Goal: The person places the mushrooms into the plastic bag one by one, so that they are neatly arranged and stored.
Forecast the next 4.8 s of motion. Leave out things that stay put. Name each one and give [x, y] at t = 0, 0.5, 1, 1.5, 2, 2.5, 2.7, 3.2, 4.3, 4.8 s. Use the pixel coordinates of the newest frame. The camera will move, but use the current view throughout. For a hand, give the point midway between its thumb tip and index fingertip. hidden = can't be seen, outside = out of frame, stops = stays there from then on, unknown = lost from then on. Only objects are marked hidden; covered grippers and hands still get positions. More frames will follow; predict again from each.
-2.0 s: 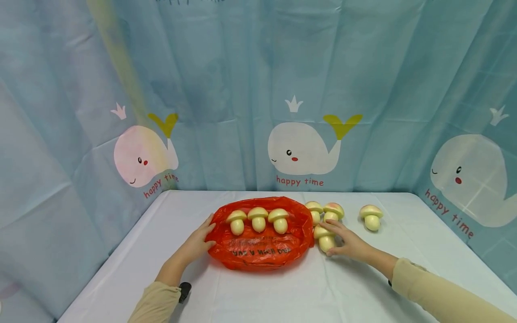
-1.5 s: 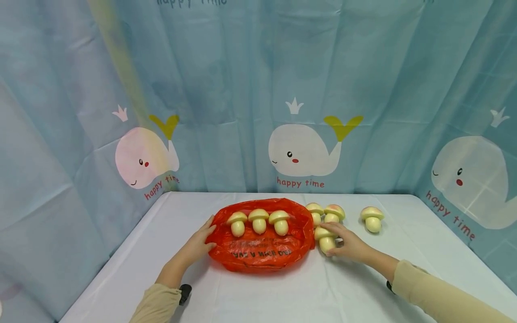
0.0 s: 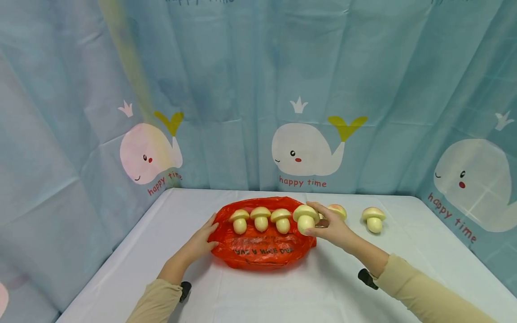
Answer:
cream toy mushroom: [305, 219] [286, 222] [267, 227] [249, 235] [243, 241] stops
right hand: [301, 218] [282, 219] [260, 225] [241, 234] [235, 241] [237, 242] [238, 242] [245, 242] [285, 227] [306, 216]

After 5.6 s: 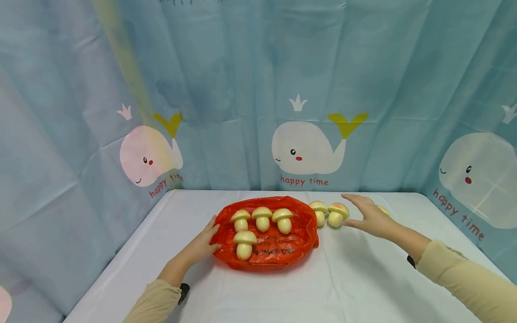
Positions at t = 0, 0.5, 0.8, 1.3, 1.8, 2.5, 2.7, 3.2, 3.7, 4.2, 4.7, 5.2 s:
cream toy mushroom: [380, 214] [380, 214] [380, 214] [380, 214] [380, 214] [380, 214] [380, 214] [376, 217] [376, 217] [373, 217] [367, 219] [357, 221]
right hand: [339, 211] [351, 210] [355, 210] [360, 212] [365, 216] [366, 219] [367, 220] [368, 220] [369, 219] [366, 219] [361, 220] [350, 221]

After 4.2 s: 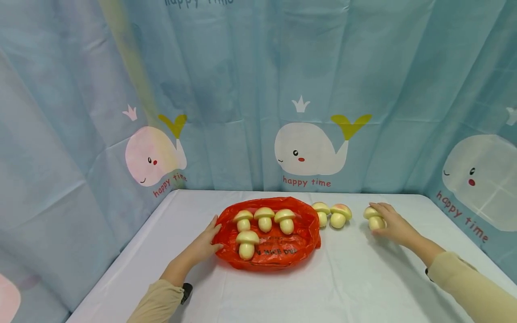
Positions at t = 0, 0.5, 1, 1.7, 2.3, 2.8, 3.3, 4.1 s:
cream toy mushroom: [375, 218] [369, 219] [358, 221] [338, 220] [319, 222] [303, 228] [284, 236] [271, 244]
right hand: [368, 220] [363, 221] [352, 222] [331, 222] [311, 223] [295, 231] [276, 239] [264, 244]

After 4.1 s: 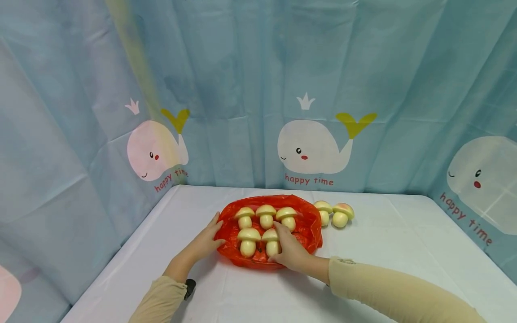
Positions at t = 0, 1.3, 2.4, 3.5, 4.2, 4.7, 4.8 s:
cream toy mushroom with pink-tinged cap: [342, 214] [342, 214] [342, 214] [341, 215] [344, 211] [332, 211] [329, 212]
right hand: [266, 242] [304, 221] [329, 210] [337, 208] [341, 202] [329, 202] [327, 203]

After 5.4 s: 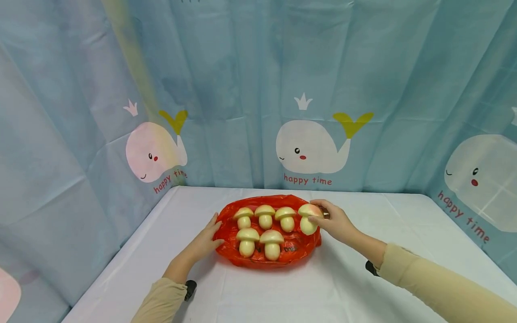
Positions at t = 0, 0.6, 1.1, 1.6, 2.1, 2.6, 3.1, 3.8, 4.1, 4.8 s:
cream toy mushroom with pink-tinged cap: [309, 219] [295, 234] [292, 239] stops
cream toy mushroom: [321, 211] [321, 211] [321, 211] [321, 211] [321, 211] [321, 211] [321, 212] [321, 201] [310, 204] [302, 214]
right hand: [305, 211] [287, 230] [286, 235] [296, 223] [316, 205] [316, 204] [317, 207] [320, 193] [309, 196] [297, 210]

